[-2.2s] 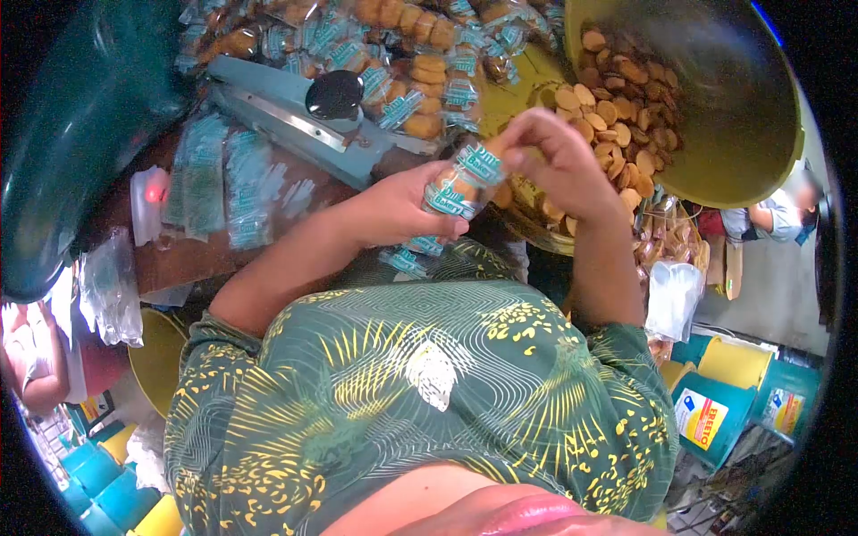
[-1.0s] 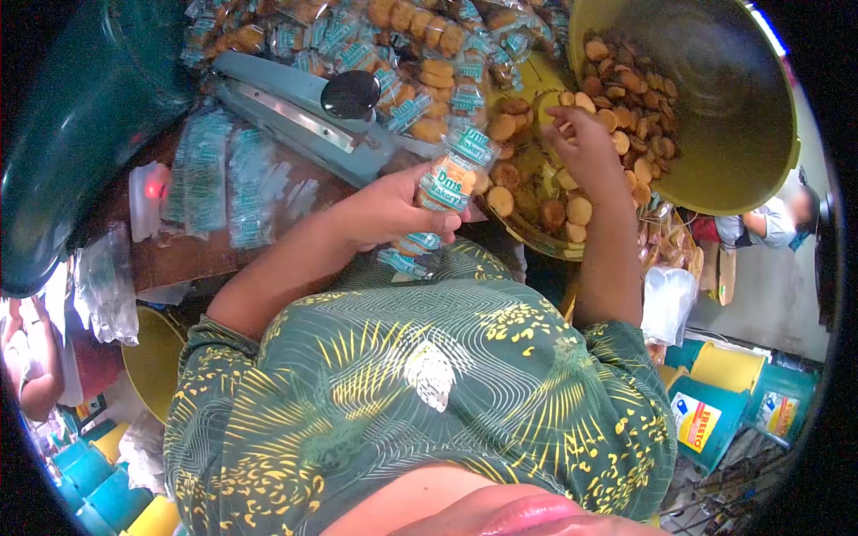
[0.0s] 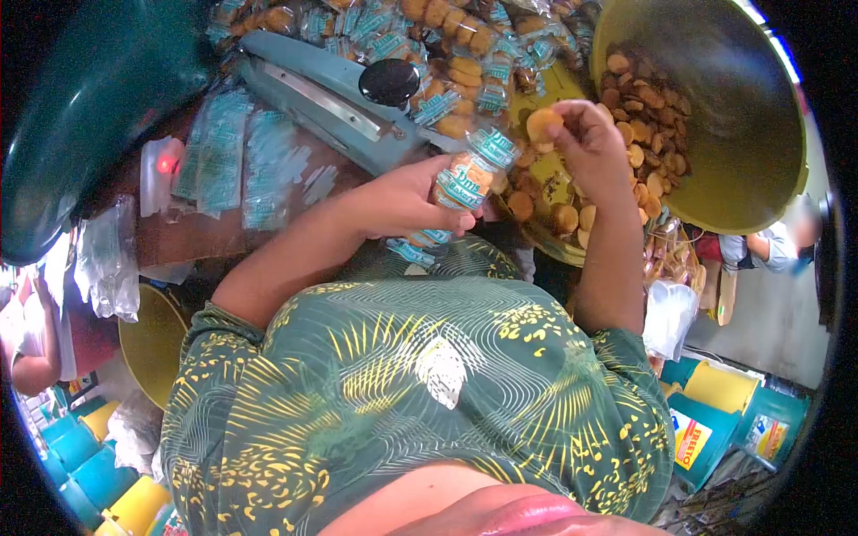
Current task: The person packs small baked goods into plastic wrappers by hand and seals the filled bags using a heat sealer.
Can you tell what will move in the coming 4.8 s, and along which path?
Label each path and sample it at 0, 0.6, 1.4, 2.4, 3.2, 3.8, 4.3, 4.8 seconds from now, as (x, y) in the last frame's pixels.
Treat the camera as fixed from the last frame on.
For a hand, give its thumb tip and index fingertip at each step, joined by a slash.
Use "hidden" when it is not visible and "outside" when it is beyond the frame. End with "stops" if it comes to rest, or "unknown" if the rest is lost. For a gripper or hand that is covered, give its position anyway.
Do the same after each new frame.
teal-printed plastic cookie bag: (457, 192) (453, 173) (422, 187) (314, 159) (321, 219) hidden hidden hidden
teal-printed plastic cookie bag: hidden hidden hidden hidden hidden (273, 177) (335, 170) (389, 210)
blue heat sealer with black knob: (342, 102) (342, 102) (342, 102) (326, 99) (318, 92) (331, 98) stops
round golden cookie: (543, 126) (500, 128) hidden hidden hidden hidden hidden hidden
left hand: (475, 227)/(485, 179) (458, 214)/(467, 150) (316, 140)/(400, 136) (305, 135)/(316, 118) (311, 226)/(333, 171) (267, 153)/(261, 142) (325, 170)/(294, 102) (325, 148)/(425, 166)
right hand: (544, 132)/(551, 119) (498, 122)/(513, 113) (476, 115)/(520, 35) (395, 83)/(364, 68) (424, 107)/(401, 87) (506, 166)/(502, 145) (432, 193)/(425, 158) (443, 246)/(449, 240)

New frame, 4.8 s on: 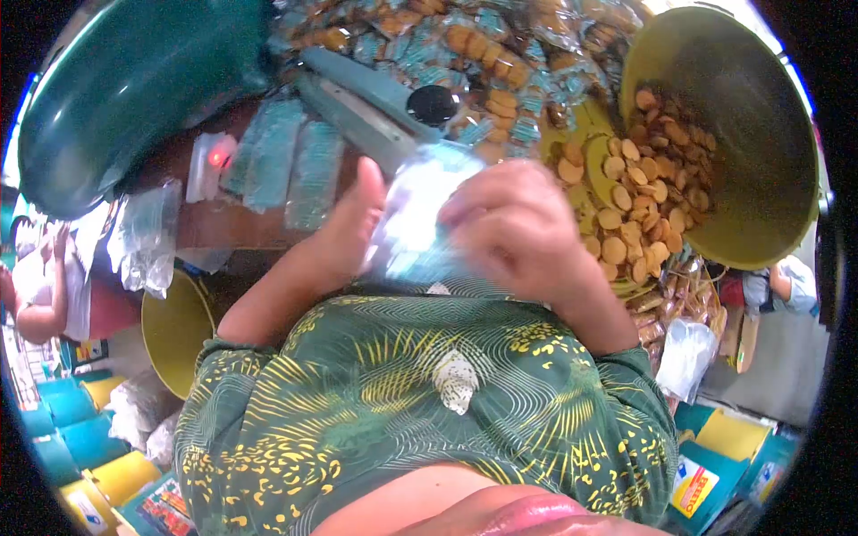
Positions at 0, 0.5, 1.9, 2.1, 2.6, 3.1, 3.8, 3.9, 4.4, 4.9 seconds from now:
teal-printed plastic cookie bag: (422, 214) (445, 213) (428, 207) (422, 200) (433, 210) (436, 217) (451, 222) (456, 221) (454, 218) (496, 218)
handful of round golden cookies: hidden hidden hidden (574, 172) (572, 189) (581, 184) (586, 182) (579, 183) (576, 180) (529, 206)
left hand: (373, 155)/(458, 183) (478, 207)/(473, 202) (418, 203)/(420, 193) (415, 199)/(419, 184) (420, 198)/(427, 190) (421, 202)/(433, 190) (443, 213)/(450, 196) (451, 214)/(455, 196) (445, 209)/(453, 194) (486, 222)/(501, 189)
right hand: (467, 250)/(472, 243) (479, 210)/(485, 197) (585, 178)/(588, 165) (599, 179)/(596, 157) (571, 204)/(575, 176) (585, 187)/(591, 167) (597, 183)/(600, 169) (580, 187)/(580, 173) (581, 186)/(584, 170) (537, 213)/(538, 188)

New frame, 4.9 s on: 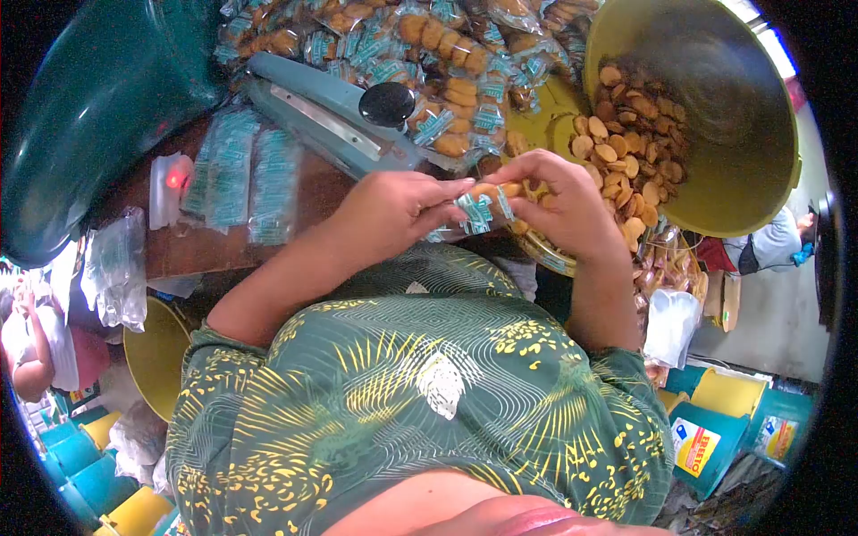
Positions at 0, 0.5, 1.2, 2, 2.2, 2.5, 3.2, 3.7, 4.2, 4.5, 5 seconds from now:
teal-printed plastic cookie bag: (465, 214) (446, 228) (459, 222) (474, 226) (470, 221) (482, 220) (483, 222) (456, 211) (390, 196) (322, 163) (319, 171)
handful of round golden cookies: (499, 198) (466, 193) (494, 192) (509, 180) (483, 190) (491, 214) (494, 213) (463, 204) (397, 192) (329, 155) (329, 161)
left hand: (455, 220)/(468, 183) (471, 242)/(479, 194) (473, 240)/(482, 206) (486, 248)/(496, 210) (494, 242)/(497, 204) (497, 247)/(508, 211) (489, 260)/(499, 220) (466, 255)/(481, 200) (370, 208)/(392, 175) (313, 171)/(318, 147) (320, 149)/(324, 132)
right hand: (507, 205)/(507, 179) (455, 195)/(466, 183) (487, 196)/(485, 180) (519, 178)/(523, 166) (493, 187)/(502, 171) (530, 184)/(546, 171) (533, 185)/(531, 170) (490, 158)/(504, 130) (429, 151)/(430, 102) (417, 71)/(389, 19) (388, 113)/(353, 86)

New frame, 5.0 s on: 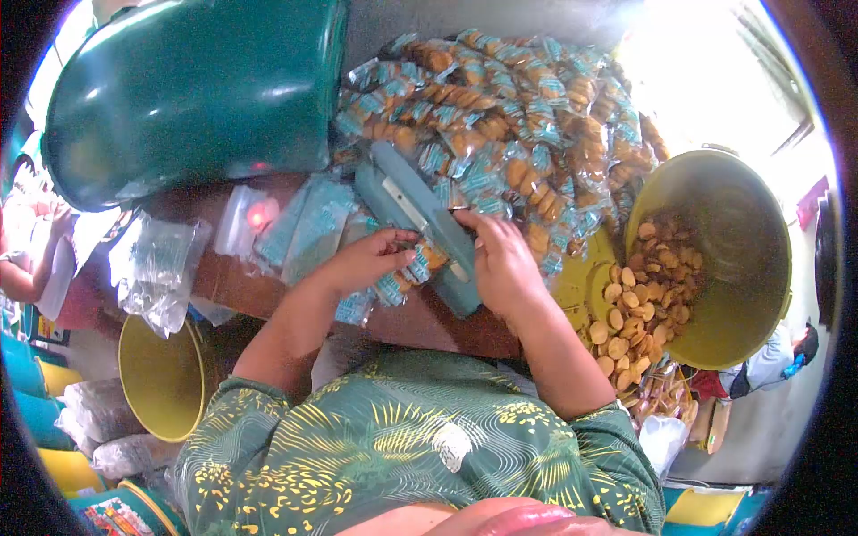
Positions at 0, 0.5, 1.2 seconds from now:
teal-printed plastic cookie bag: (406, 272) (431, 324) hidden
handful of round golden cookies: (416, 265) (435, 326) hidden
left hand: (416, 255)/(416, 237) (432, 342)/(440, 308) (335, 241)/(323, 226)
right hand: (486, 247)/(465, 215) (490, 284)/(480, 262) (633, 347)/(662, 340)

